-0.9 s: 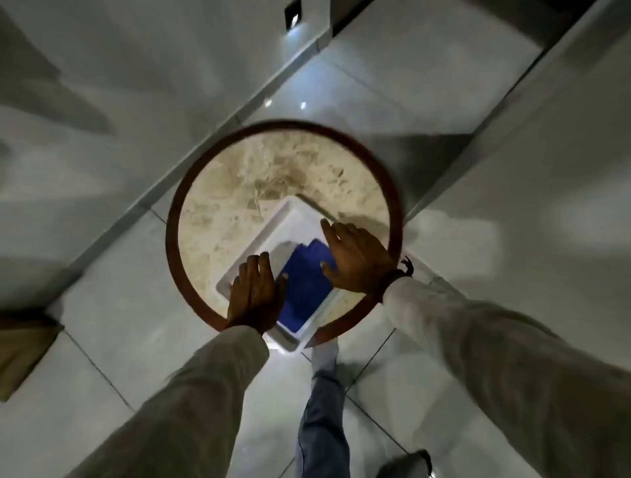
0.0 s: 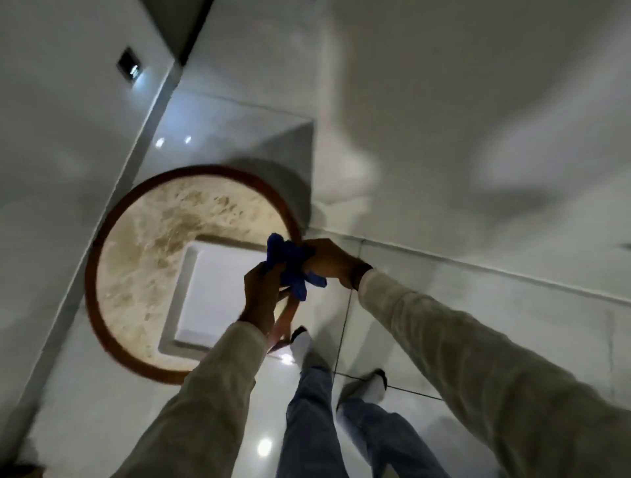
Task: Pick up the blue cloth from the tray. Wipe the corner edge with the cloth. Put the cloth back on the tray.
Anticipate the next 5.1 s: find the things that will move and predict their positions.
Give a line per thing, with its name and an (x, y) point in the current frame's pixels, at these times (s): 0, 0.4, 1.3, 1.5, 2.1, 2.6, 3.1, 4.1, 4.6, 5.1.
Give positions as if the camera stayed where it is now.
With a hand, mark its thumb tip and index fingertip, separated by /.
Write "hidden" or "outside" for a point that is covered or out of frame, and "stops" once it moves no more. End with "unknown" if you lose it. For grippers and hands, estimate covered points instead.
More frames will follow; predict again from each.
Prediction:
blue cloth: (293, 264) (485, 293) (423, 265) (412, 258) (393, 251) (403, 254) (429, 260) (475, 245) (278, 268) (234, 307)
left hand: (285, 270)/(294, 269) (461, 276)/(470, 288) (426, 253)/(447, 251) (428, 250)/(449, 252) (425, 250)/(447, 253) (426, 251)/(448, 254) (426, 251)/(449, 254) (468, 261)/(465, 248) (253, 294)/(253, 282) (221, 339)/(215, 336)
right hand: (308, 268)/(303, 266) (475, 302)/(474, 288) (415, 262)/(423, 259) (400, 255)/(406, 250) (383, 251)/(385, 247) (394, 251)/(397, 250) (422, 260)/(424, 257) (477, 268)/(469, 243) (312, 249)/(303, 238) (250, 276)/(241, 270)

